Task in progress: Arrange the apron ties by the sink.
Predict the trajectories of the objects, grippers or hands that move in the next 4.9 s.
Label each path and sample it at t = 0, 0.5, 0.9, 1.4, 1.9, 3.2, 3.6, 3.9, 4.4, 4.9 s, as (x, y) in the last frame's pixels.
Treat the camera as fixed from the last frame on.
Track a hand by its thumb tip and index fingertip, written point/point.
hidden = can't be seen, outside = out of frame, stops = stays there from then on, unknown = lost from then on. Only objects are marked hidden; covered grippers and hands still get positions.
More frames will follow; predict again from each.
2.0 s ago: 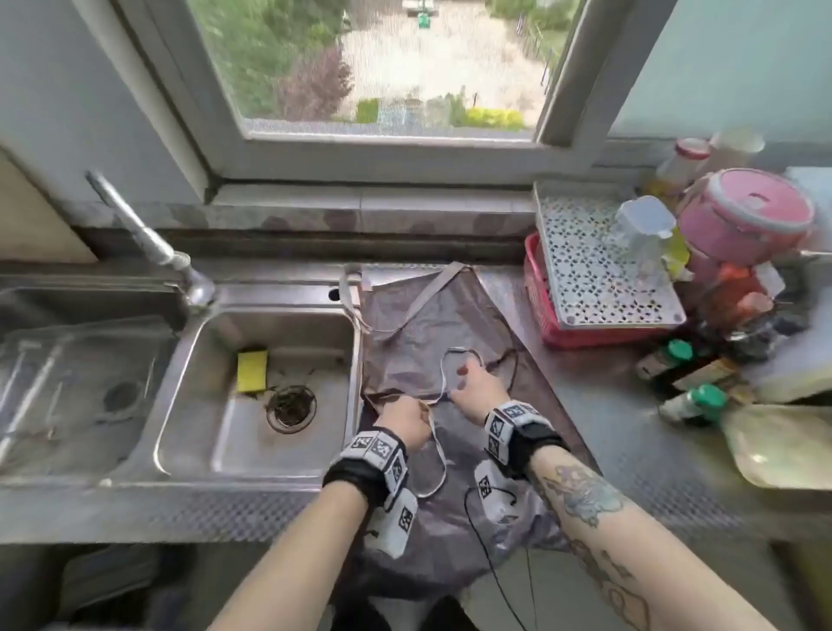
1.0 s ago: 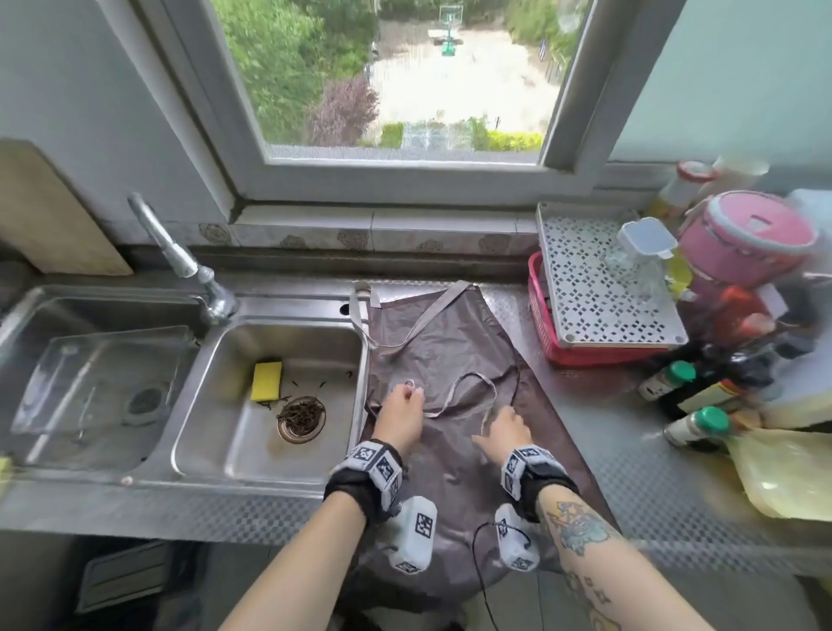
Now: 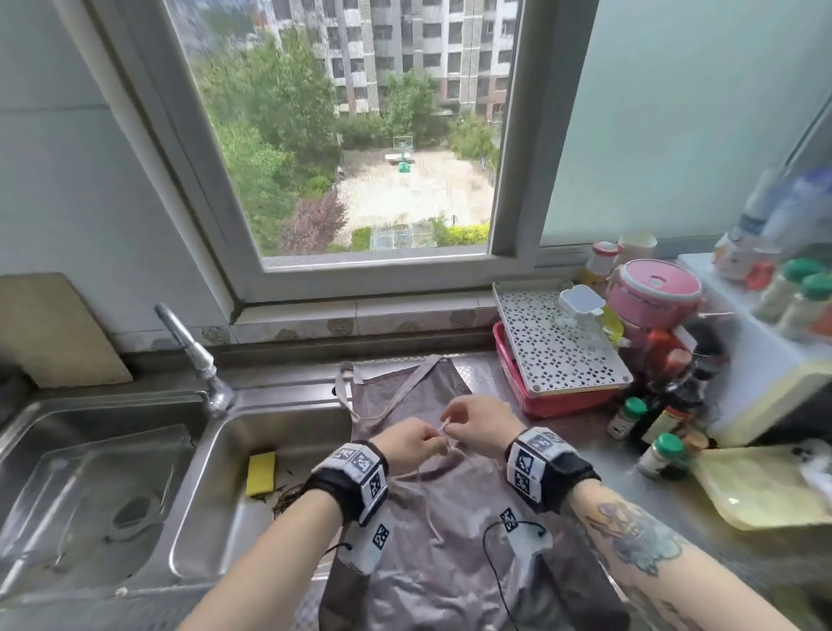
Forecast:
left hand: (448, 438)/(446, 456) (428, 428)/(428, 445) (428, 453)/(428, 454) (406, 452)/(407, 438) (408, 459)/(406, 448) (401, 440)/(404, 445) (423, 461)/(431, 458) (430, 469)/(425, 456) (427, 476)/(429, 482) (423, 475)/(412, 463)
right hand: (445, 426)/(441, 420) (446, 445)/(448, 435) (439, 420)/(437, 422) (431, 461)/(443, 473) (454, 454)/(457, 455) (455, 436)/(456, 446) (441, 475)/(427, 470) (431, 474)/(427, 460) (448, 473)/(444, 468) (422, 463)/(446, 455)

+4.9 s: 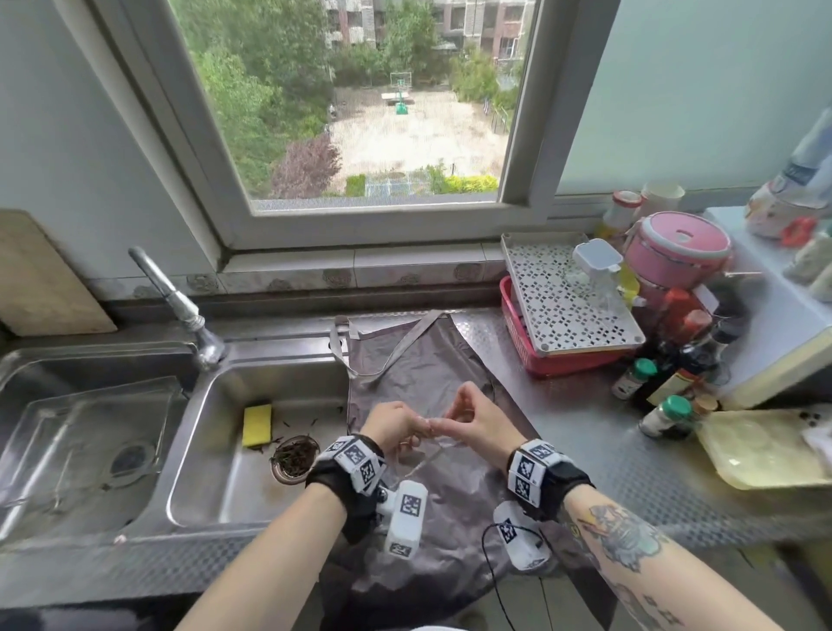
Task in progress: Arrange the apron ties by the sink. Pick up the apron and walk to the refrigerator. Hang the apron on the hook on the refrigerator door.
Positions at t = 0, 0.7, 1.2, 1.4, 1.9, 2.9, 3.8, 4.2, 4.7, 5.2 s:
brown apron with pale straps: (452, 479) (444, 464) (429, 458) (423, 461) (389, 460) outside hidden hidden hidden hidden
left hand: (426, 436)/(416, 425) (409, 423)/(385, 419) (350, 435)/(354, 434) (331, 435)/(335, 430) (361, 365)/(375, 347) outside unknown
right hand: (427, 425)/(452, 416) (478, 419)/(488, 424) (352, 394)/(357, 370) (343, 396)/(348, 393) (358, 387)/(359, 393) outside unknown

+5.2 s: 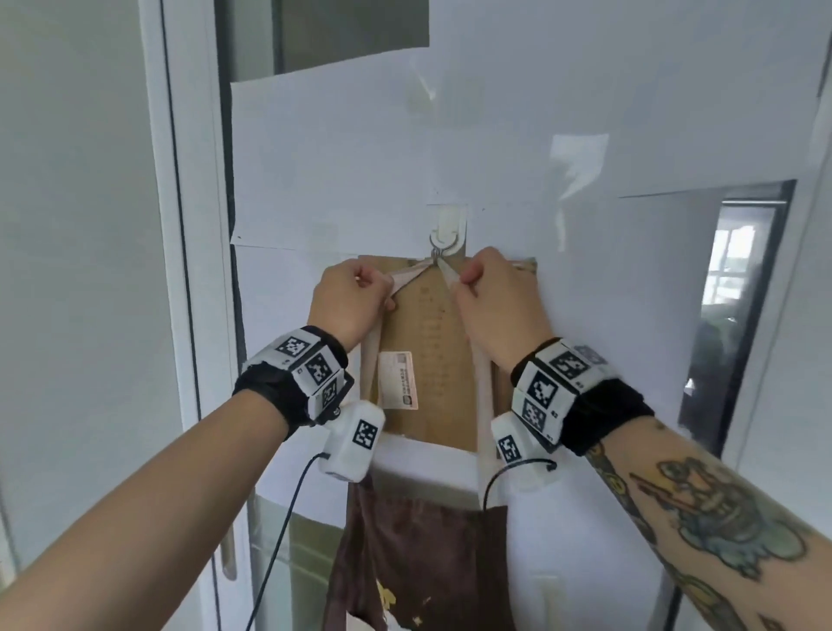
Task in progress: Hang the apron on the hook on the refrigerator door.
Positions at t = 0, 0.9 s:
brown apron with pale straps: (422, 566) outside
left hand: (386, 276)/(389, 289) (401, 348)/(399, 357)
right hand: (461, 278)/(462, 281) (449, 342)/(457, 348)

